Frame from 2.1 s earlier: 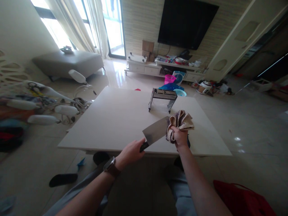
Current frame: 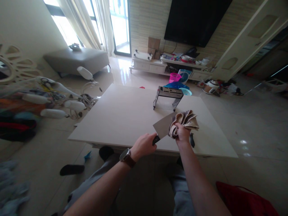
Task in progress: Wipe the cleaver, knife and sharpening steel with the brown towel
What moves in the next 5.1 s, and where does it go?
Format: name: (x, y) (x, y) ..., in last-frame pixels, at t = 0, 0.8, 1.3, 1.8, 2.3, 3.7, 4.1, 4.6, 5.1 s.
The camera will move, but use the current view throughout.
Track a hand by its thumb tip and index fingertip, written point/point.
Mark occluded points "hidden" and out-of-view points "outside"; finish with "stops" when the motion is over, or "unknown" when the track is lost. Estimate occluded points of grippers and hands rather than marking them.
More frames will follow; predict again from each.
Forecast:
steel cleaver with black handle: (163, 127) (163, 125) (162, 126) (161, 126) (161, 126) (162, 124) (160, 124) (159, 121) (159, 121)
brown towel: (184, 122) (176, 123) (174, 124) (173, 124) (173, 123) (175, 123) (172, 123) stops
right hand: (176, 122)/(183, 118) (168, 125)/(172, 121) (166, 125)/(172, 121) (165, 126)/(170, 121) (165, 126)/(170, 120) (166, 125)/(171, 120) (163, 126)/(167, 121) (159, 127)/(166, 120) (160, 127)/(167, 119)

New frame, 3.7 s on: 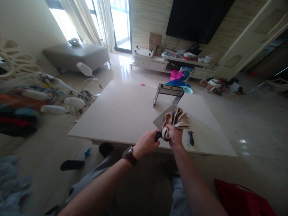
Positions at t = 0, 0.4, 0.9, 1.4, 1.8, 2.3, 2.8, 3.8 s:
steel cleaver with black handle: (162, 121) (160, 121) (159, 118) (159, 119) (159, 125) (161, 125) (158, 124) (161, 114)
brown towel: (175, 121) (172, 121) (169, 121) (171, 122) (178, 120) (187, 119) (187, 119) (170, 121)
left hand: (157, 141)/(158, 137) (155, 140)/(156, 137) (156, 138)/(156, 133) (155, 140)/(155, 136) (149, 142)/(150, 138) (144, 140)/(147, 138) (140, 138)/(143, 137) (152, 135)/(154, 131)
right hand: (166, 123)/(171, 118) (163, 123)/(167, 118) (159, 124)/(166, 117) (160, 124)/(167, 117) (168, 122)/(176, 116) (176, 120)/(186, 115) (176, 120)/(185, 115) (159, 122)/(166, 116)

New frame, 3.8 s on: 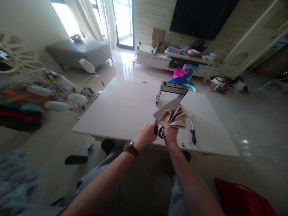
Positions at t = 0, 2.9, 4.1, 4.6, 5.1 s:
steel cleaver with black handle: (163, 112) (164, 110) (162, 107) (160, 109) (158, 104)
brown towel: (173, 119) hidden (180, 118) (179, 116) (178, 116)
left hand: (154, 132)/(157, 128) (156, 122)/(152, 132) (154, 121)/(150, 131) (154, 122)/(150, 131) (151, 120)/(148, 129)

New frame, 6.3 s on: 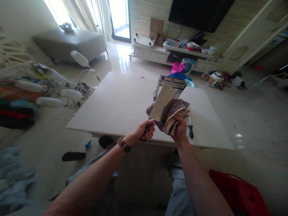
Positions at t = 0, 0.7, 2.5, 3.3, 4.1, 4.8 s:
steel cleaver with black handle: (162, 104) (158, 102) (161, 105) (161, 115) (153, 123) (155, 127)
brown towel: (174, 114) (175, 111) (173, 113) (179, 111) (179, 110) (178, 114)
left hand: (154, 120)/(150, 129) (152, 118)/(148, 128) (153, 120)/(149, 129) (152, 126)/(146, 134) (141, 130)/(130, 133) (141, 134)/(131, 135)
right hand: (175, 115)/(174, 113) (180, 114)/(177, 110) (171, 116)/(170, 113) (170, 114)/(175, 110) (172, 117)/(177, 109) (173, 123)/(178, 114)

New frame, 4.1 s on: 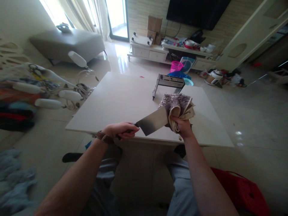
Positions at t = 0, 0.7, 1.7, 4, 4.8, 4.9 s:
steel cleaver with black handle: (152, 122) (153, 127) (158, 129) (162, 107) (159, 106) (161, 115)
brown towel: (177, 109) (177, 112) (184, 114) (170, 116) (170, 113) (176, 113)
left hand: (140, 129)/(128, 133) (140, 134)/(130, 135) (144, 138)/(135, 139) (155, 128)/(148, 133) (152, 126)/(147, 131) (153, 129)/(147, 134)
right hand: (170, 116)/(175, 108) (172, 121)/(176, 113) (179, 122)/(184, 116) (163, 115)/(165, 112) (161, 115)/(164, 112) (168, 114)/(171, 111)

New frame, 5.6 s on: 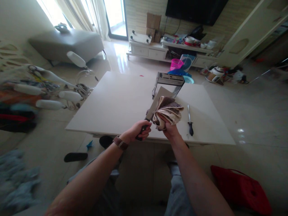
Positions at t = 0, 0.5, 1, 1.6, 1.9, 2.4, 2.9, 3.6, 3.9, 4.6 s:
steel cleaver with black handle: (157, 106) (157, 106) (161, 117) (159, 113) (160, 120) (157, 110) (156, 105) stops
brown towel: (167, 112) (168, 113) (181, 111) (174, 111) (182, 112) (171, 112) (167, 113) (167, 113) (164, 114) (164, 114)
left hand: (152, 124)/(146, 129) (151, 125)/(146, 130) (151, 131)/(144, 135) (152, 128)/(146, 132) (150, 132)/(142, 136) (151, 126)/(145, 131) (152, 124)/(146, 129) (151, 120)/(149, 126) stops
right hand: (159, 114)/(162, 110) (158, 116)/(161, 112) (173, 110)/(174, 109) (167, 112)/(169, 109) (173, 111)/(175, 110) (163, 113)/(166, 110) (158, 115)/(160, 111) (157, 116)/(161, 112) (154, 117)/(158, 112) (154, 118)/(159, 113)

